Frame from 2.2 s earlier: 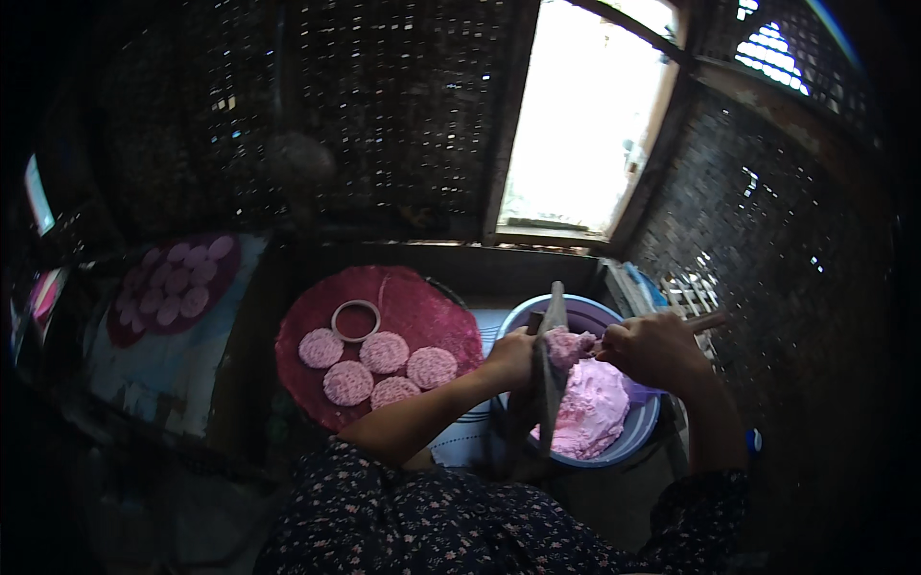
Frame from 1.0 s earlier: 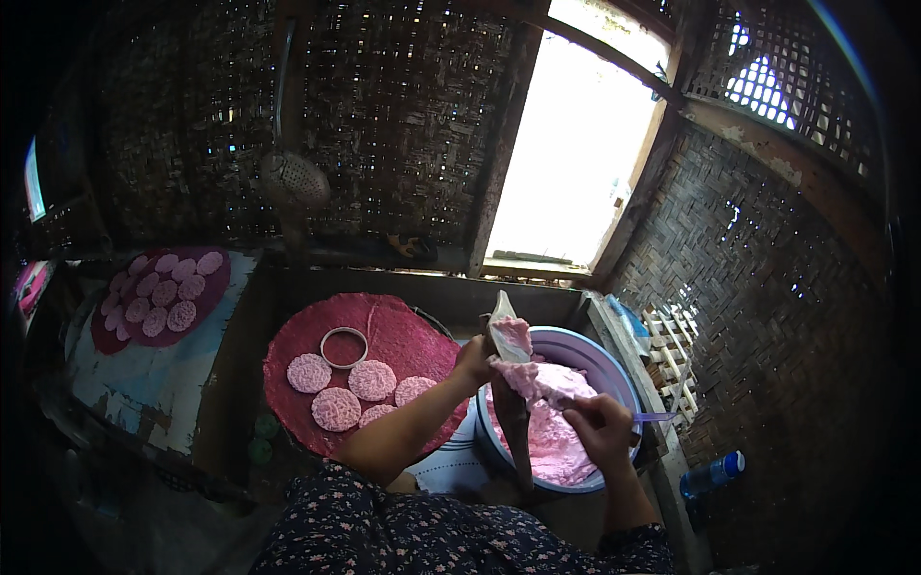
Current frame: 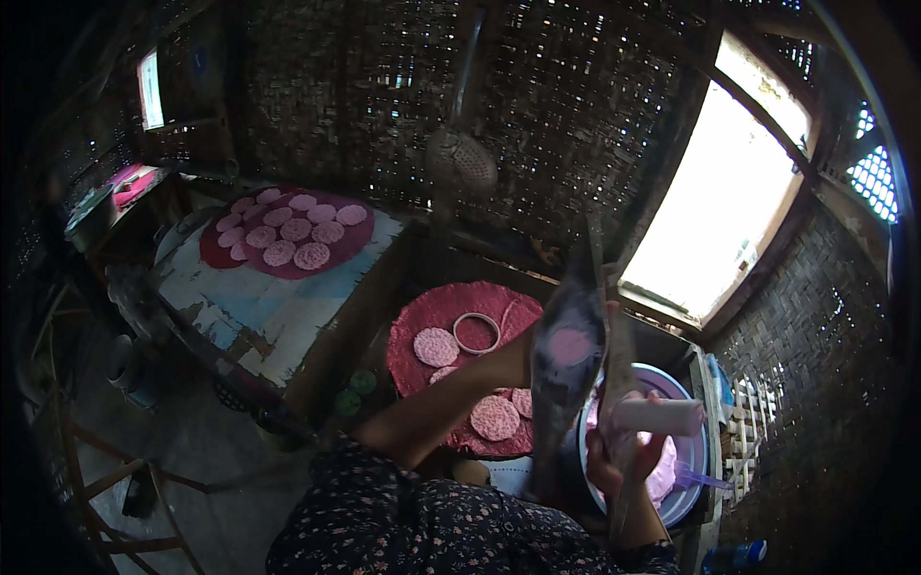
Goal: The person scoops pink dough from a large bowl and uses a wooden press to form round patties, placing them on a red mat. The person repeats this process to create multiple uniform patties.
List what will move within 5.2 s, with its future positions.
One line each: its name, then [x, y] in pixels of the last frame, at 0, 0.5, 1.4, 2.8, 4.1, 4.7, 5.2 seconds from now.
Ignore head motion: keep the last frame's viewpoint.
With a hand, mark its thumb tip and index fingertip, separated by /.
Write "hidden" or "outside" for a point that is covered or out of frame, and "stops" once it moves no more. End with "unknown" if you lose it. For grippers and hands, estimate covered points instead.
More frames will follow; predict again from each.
wooden press half with metal cylinder: [570, 349] [474, 318] [461, 315] [484, 302] [488, 313] [442, 281] [364, 305]
wooden press half with plunger: [622, 414] [537, 286] [547, 293] [507, 286] [508, 299] [452, 262] [334, 296]
left hand: [583, 369]/[600, 324] [479, 346]/[486, 315] [412, 234]/[471, 163] [431, 213]/[449, 217] [428, 217]/[460, 221] [450, 274]/[452, 258] [376, 311]/[376, 290]
right hand: [670, 411]/[623, 403] [530, 371]/[551, 290] [579, 347]/[503, 367] [536, 316]/[526, 336] [533, 327]/[524, 354] [480, 314]/[476, 293] [474, 353]/[480, 319]

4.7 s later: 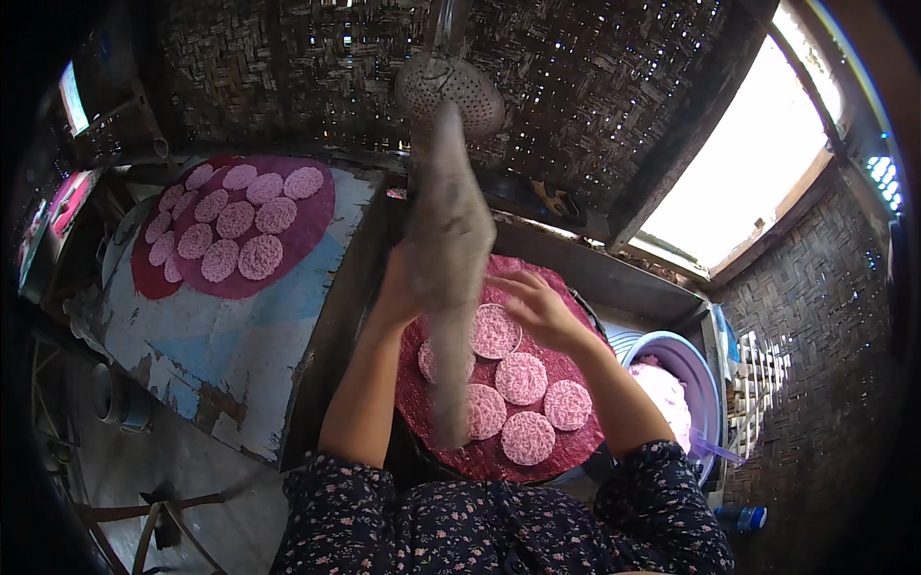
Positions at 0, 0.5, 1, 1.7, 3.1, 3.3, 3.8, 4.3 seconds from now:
wooden press half with metal cylinder: [443, 273] [344, 337] [357, 346] [356, 348] [350, 351] [361, 351] [440, 282] [476, 284]
wooden press half with plunger: [453, 244] [300, 333] [312, 344] [309, 346] [303, 355] [315, 354] [476, 260] [490, 252]
pink ring mold: [494, 331] [494, 331] [491, 329] [499, 326] [444, 304] stops
left hand: [453, 264]/[452, 236] [362, 339]/[357, 315] [364, 346]/[361, 325] [371, 351]/[365, 340] [357, 347]/[356, 317] [359, 346]/[358, 310] [411, 261]/[422, 224] [350, 177]/[403, 162]
right hand: [502, 319]/[488, 280] [489, 350]/[489, 303] [517, 323]/[522, 321] [522, 322]/[526, 318] [471, 291]/[476, 288] [470, 292]/[480, 288] [520, 295]/[467, 336] [539, 262]/[523, 303]

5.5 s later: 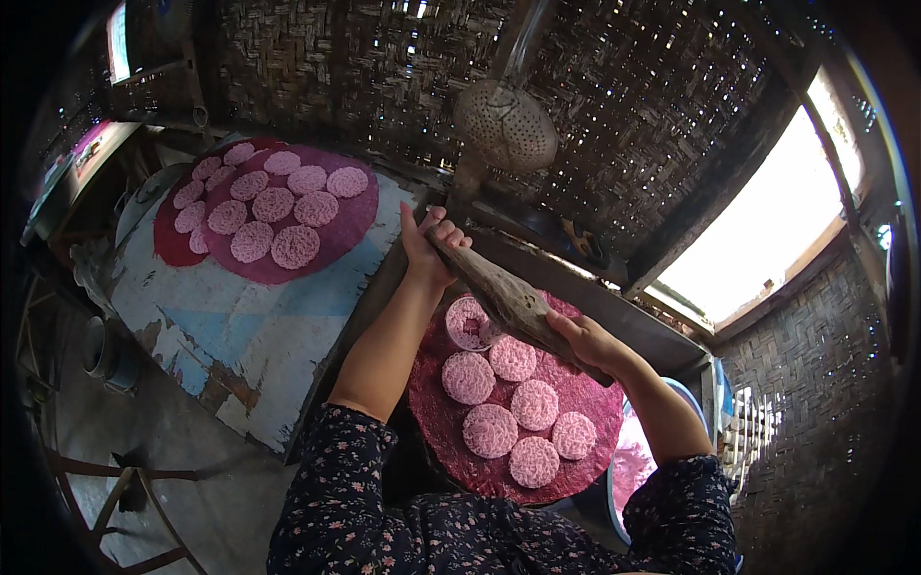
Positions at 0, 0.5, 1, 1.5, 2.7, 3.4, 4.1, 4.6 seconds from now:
wooden press half with metal cylinder: [504, 316] [476, 300] [567, 303] [638, 488] [673, 504] [631, 497] [566, 442] [574, 455]
wooden press half with plunger: [514, 302] [485, 289] [586, 283] [710, 511] [670, 496] [639, 492] [583, 488] [586, 494]
wooden-handled dough spatula: hidden hidden hidden hidden [652, 523] [604, 518] [649, 518] [612, 505]
left hand: [398, 202]/[436, 213] [375, 178]/[411, 191] [562, 302]/[567, 251] [628, 487]/[632, 469] [657, 526]/[665, 487] [609, 525]/[631, 503] [586, 438]/[579, 428] [579, 463]/[585, 442]
right hand: [548, 314]/[550, 348] [515, 309]/[515, 327] [614, 332]/[579, 358] [674, 508]/[709, 484] [638, 523]/[635, 524] [602, 512]/[602, 520] [637, 513]/[637, 513] [608, 503]/[606, 510]

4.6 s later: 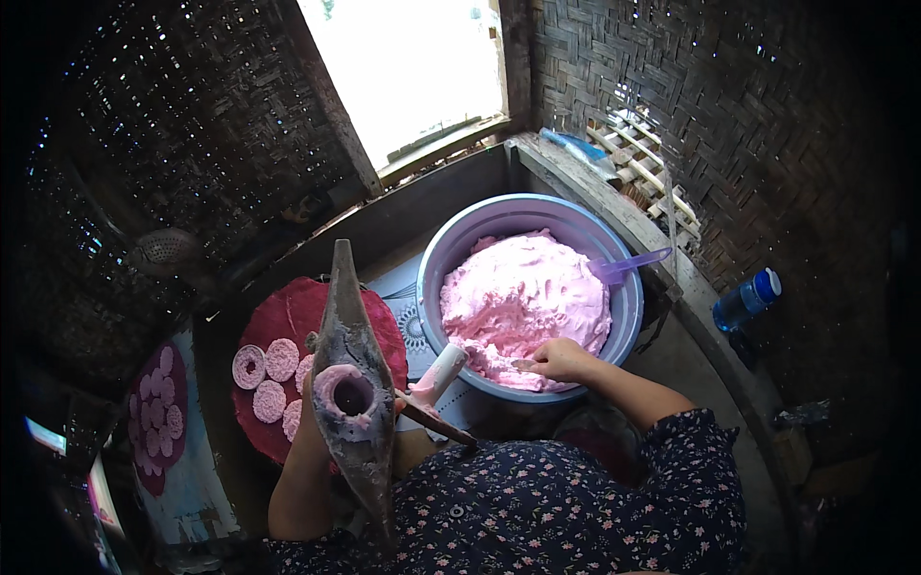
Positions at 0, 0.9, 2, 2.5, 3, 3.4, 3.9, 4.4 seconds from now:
wooden press half with metal cylinder: [353, 394] [471, 318] [469, 314] [439, 306] [454, 303] [461, 307] [438, 297] [459, 302]
wooden press half with plunger: [419, 407] [450, 358] [459, 378] [467, 369] [478, 376] [467, 379] stops
wooden-handled dough spatula: [535, 362] [543, 252] [565, 261] [555, 193] [546, 220] [531, 252] [577, 229] [532, 254]
left hand: [363, 396]/[361, 372] [474, 321]/[462, 294] [473, 321]/[465, 291] [451, 287]/[466, 277] [465, 307]/[461, 282] [470, 309]/[462, 283] [456, 298]/[453, 274] [472, 303]/[465, 284]
right hand: [522, 368]/[541, 369] [506, 286]/[512, 281] [571, 268]/[590, 242] [559, 220]/[589, 189] [544, 241]/[566, 213] [498, 283]/[504, 276] [583, 250]/[593, 225] [507, 279]/[512, 267]

